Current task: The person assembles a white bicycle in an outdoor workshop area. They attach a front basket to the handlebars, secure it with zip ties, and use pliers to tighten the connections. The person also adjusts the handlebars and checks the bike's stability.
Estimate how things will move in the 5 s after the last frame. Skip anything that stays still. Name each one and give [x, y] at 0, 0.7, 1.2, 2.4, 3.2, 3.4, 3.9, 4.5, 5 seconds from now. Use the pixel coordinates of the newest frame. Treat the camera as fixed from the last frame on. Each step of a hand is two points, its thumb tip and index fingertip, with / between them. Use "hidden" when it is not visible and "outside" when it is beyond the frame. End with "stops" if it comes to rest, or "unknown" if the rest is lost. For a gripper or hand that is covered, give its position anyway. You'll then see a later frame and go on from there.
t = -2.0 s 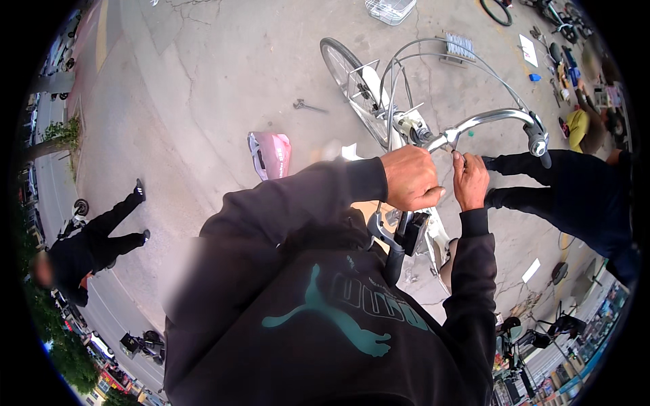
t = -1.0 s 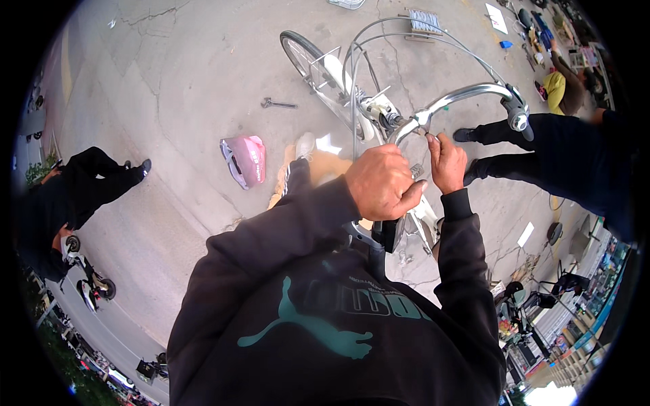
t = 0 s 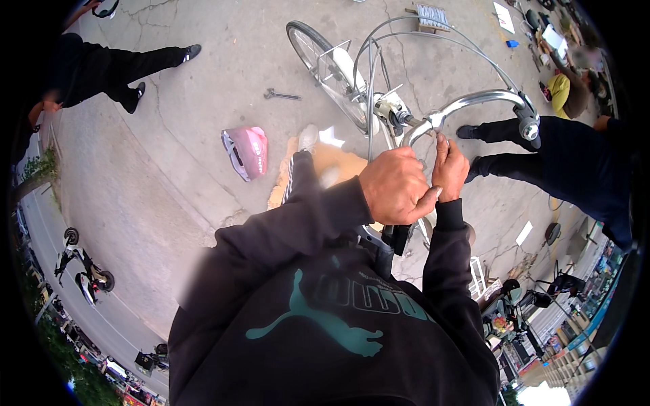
white bicycle: [402, 118] [404, 127] [412, 126] [387, 108] [399, 136] [381, 136] [409, 121] [414, 97] [410, 129]
small metal hex key: [438, 133] [431, 130] [430, 128] hidden hidden hidden [412, 200] hidden hidden
left hand: [429, 194]/[408, 199] [424, 183]/[402, 186] [426, 182]/[404, 183] [171, 148]/[171, 151] outside [326, 3]/[323, 4] outside [473, 96]/[481, 102] [443, 144]/[457, 144]
right hand: [441, 136]/[442, 154] [436, 134]/[436, 146] [436, 131]/[438, 142] [402, 152]/[426, 153] [408, 232]/[420, 239] [395, 226]/[398, 238] [411, 197]/[403, 205] [414, 217]/[404, 226] [415, 214]/[400, 221]

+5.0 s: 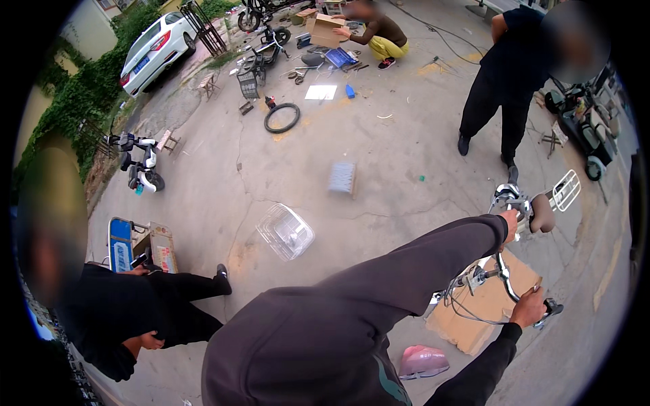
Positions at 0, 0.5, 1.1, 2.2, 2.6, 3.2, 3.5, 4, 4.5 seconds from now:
white bicycle: [485, 272] [501, 271] [490, 270] [485, 271] [483, 273] [492, 272] stops
right hand: [537, 285]/[536, 292] [539, 291]/[541, 293] [536, 289]/[537, 294] [532, 286]/[534, 291] [534, 284]/[535, 290] [527, 293]/[528, 302] [525, 291]/[527, 301] [523, 293]/[522, 305] [525, 289]/[526, 300]

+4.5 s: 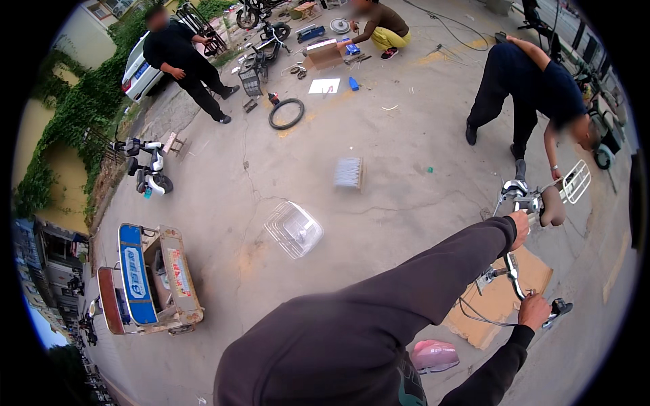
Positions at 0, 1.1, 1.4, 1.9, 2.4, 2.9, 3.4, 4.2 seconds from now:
small metal hex key: hidden [545, 291] [542, 284] [546, 285] [544, 286] [542, 283] [538, 287] [537, 311]
right hand: [534, 292]/[534, 303] [547, 286]/[547, 292] [547, 280]/[545, 288] [547, 283]/[548, 290] [548, 282]/[547, 291] [544, 281]/[542, 295] [540, 287]/[540, 298] [544, 299]/[535, 298]

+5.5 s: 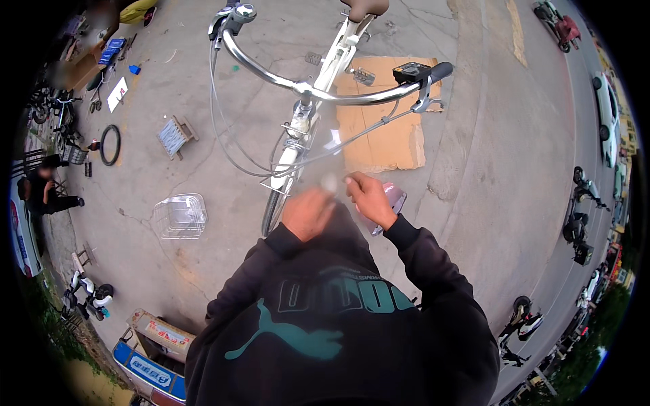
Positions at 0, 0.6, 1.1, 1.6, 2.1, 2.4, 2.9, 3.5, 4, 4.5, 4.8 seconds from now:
white bicycle: [305, 110] [305, 110] [305, 110] [304, 121] [308, 110] [302, 120] [301, 139] [298, 133] [297, 139] [298, 137] [300, 134]
small metal hex key: [348, 178] [466, 129] [384, 47] [305, 82] [302, 75] [303, 88] [304, 92] [305, 96] [305, 99] [310, 100] [312, 104]
left hand: [327, 205]/[327, 195] [401, 177]/[403, 159] [443, 130]/[441, 135] [448, 78]/[426, 78] [443, 73]/[443, 69] [443, 77]/[438, 74] [412, 86]/[419, 91] [411, 81]/[415, 89] [409, 93]/[412, 98] [408, 93]/[416, 97] [411, 93]/[421, 95]
right hand: [350, 181]/[349, 181] [470, 134]/[461, 131] [389, 44]/[386, 49] [310, 76]/[309, 77] [308, 69]/[307, 66] [307, 76]/[306, 75] [309, 95]/[307, 95] [304, 90]/[322, 90] [306, 93]/[326, 94] [311, 94]/[333, 100] [315, 102]/[343, 97]

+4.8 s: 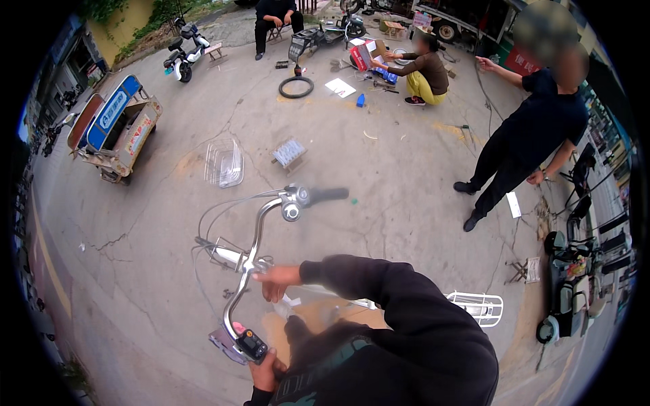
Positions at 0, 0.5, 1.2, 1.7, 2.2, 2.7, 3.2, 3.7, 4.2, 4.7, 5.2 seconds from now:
small metal hex key: [256, 273] [257, 268] [256, 271] hidden hidden hidden [261, 282] [268, 278] [273, 276] [270, 276] [279, 276]
left hand: [272, 350]/[272, 359] [274, 351]/[272, 355] [272, 353]/[277, 358] [220, 333]/[215, 327] [237, 305]/[236, 297] [240, 308]/[243, 304] [239, 309]/[243, 309] [250, 306]/[248, 299] [258, 303]/[258, 298] [250, 305]/[250, 299] [242, 306]/[244, 301]
right hand: [254, 274]/[269, 297] [256, 270]/[275, 286] [255, 274]/[274, 286] [262, 267]/[282, 281] [255, 273]/[277, 288] [255, 276]/[277, 288] [257, 286]/[279, 293] [266, 281]/[285, 285] [271, 276]/[291, 280] [269, 274]/[286, 283] [262, 280]/[264, 288]

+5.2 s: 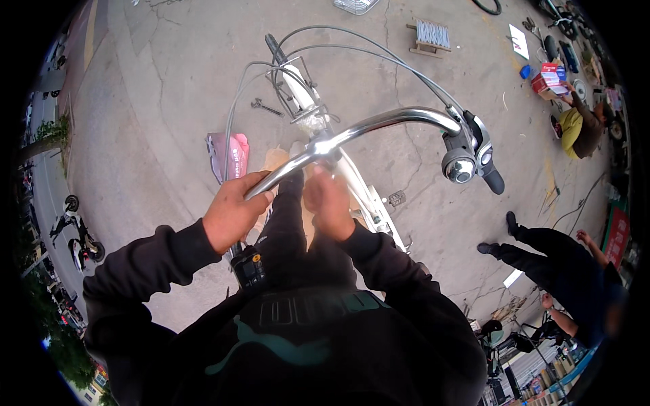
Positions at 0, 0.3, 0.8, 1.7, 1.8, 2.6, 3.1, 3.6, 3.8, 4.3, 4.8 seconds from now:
white bicycle: [323, 142] [324, 148] [325, 157] [326, 163] [325, 163] [321, 165] [324, 166] [324, 163] stops
small metal hex key: [343, 179] [351, 189] [366, 208] [352, 170] [340, 166] [333, 144] [339, 150] [339, 162] stops
left hand: [270, 196]/[275, 179] [270, 191]/[275, 173] [274, 180]/[279, 168] stops
right hand: [318, 166]/[313, 177] [319, 157]/[311, 170] [348, 205]/[351, 215] [350, 179]/[358, 177] [343, 174]/[353, 171] [344, 151]/[345, 145] [342, 163]/[345, 161] [335, 168]/[344, 177] [335, 164]/[345, 170] [345, 164]/[350, 163] [342, 166]/[348, 163]

